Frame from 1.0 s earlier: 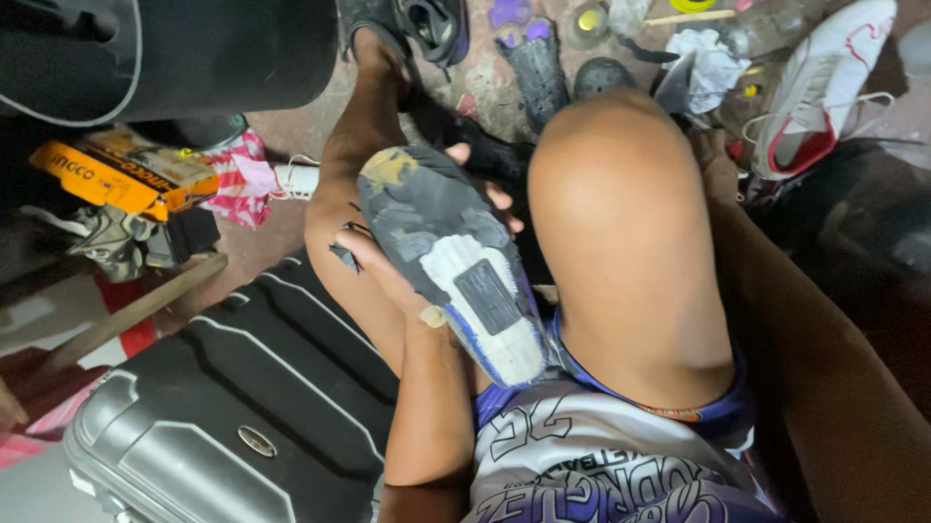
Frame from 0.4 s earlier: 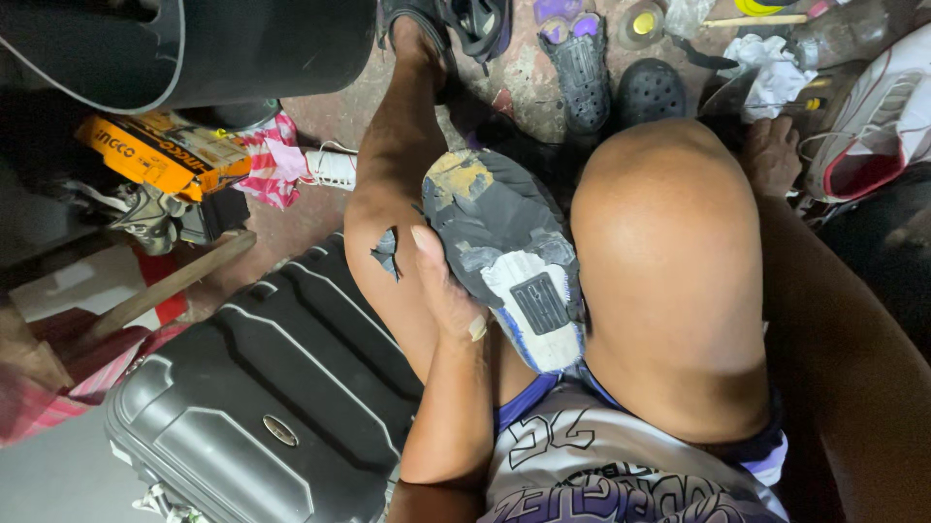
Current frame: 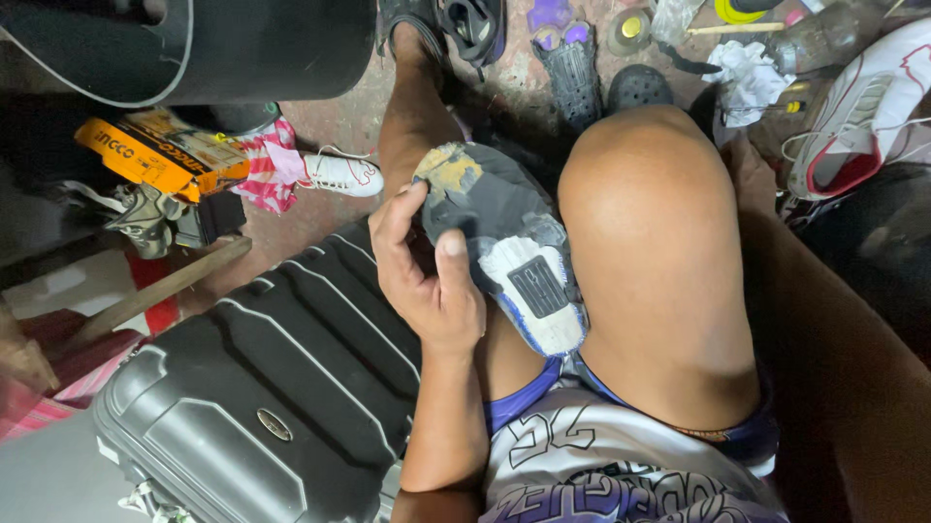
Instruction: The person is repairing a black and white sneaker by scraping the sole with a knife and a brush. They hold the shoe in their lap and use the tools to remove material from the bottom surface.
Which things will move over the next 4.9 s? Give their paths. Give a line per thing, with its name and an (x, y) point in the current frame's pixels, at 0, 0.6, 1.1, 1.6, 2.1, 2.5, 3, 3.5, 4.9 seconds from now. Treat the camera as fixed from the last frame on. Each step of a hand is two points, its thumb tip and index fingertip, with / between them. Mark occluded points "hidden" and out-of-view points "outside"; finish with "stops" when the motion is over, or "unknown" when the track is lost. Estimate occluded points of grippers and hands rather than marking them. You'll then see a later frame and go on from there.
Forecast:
black and white sneaker with worn sole: (503, 244) (495, 277) (465, 307) (480, 280) (470, 281) (462, 279) (466, 289) (488, 280) (465, 285)
curved metal knife: hidden (926, 55) (715, 203) (589, 258) (506, 306) (498, 307) (538, 295) (550, 317) (563, 278)
left hand: (458, 228)/(415, 184) (467, 268)/(443, 249) (437, 289)/(411, 291) (456, 272)/(437, 251) (440, 256)/(424, 260) (438, 253)/(423, 258) (450, 282)/(415, 270) (460, 264)/(441, 264) (457, 285)/(407, 271)
right hand: (712, 145)/(723, 133) outside outside/(847, 269) (648, 270)/(606, 190) (515, 315)/(496, 275) (504, 307)/(483, 271) (536, 300)/(532, 234) (516, 307)/(516, 252) (570, 284)/(551, 211)

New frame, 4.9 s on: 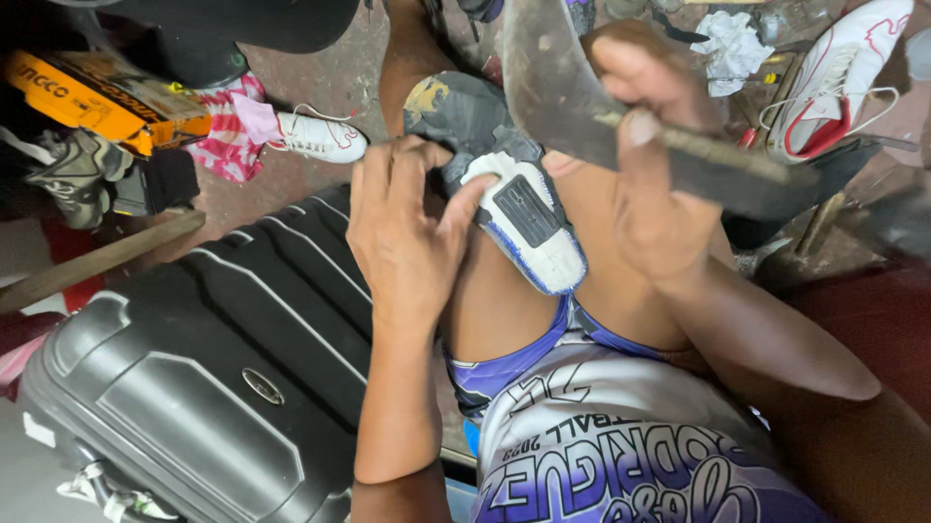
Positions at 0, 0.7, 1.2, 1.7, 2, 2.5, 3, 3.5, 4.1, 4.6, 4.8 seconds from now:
black and white sneaker with worn sole: (495, 180) (500, 195) (491, 188) (471, 178) (479, 191) (505, 199) (501, 202) (486, 187) (494, 176) (506, 203) (503, 206)
curved metal knife: (618, 134) (605, 160) (534, 202) (496, 190) (514, 166) (606, 163) (557, 183) (500, 195) (569, 133) (593, 174) (588, 178)
left hand: (484, 184)/(438, 160) (468, 185)/(448, 175) (466, 176)/(448, 186) (454, 176)/(439, 184) (450, 185)/(434, 194) (477, 189)/(428, 184) (461, 188)/(445, 199) (457, 182)/(438, 198) (464, 162)/(445, 186) (476, 187)/(434, 192) (481, 187)/(436, 198)
right hand: (633, 127)/(606, 70) (599, 158)/(584, 130) (529, 198)/(520, 174) (493, 190)/(482, 161) (510, 162)/(497, 125) (589, 137)/(571, 75) (547, 195)/(536, 140) (505, 195)/(491, 161) (551, 135)/(545, 86) (573, 152)/(544, 111) (572, 169)/(542, 128)

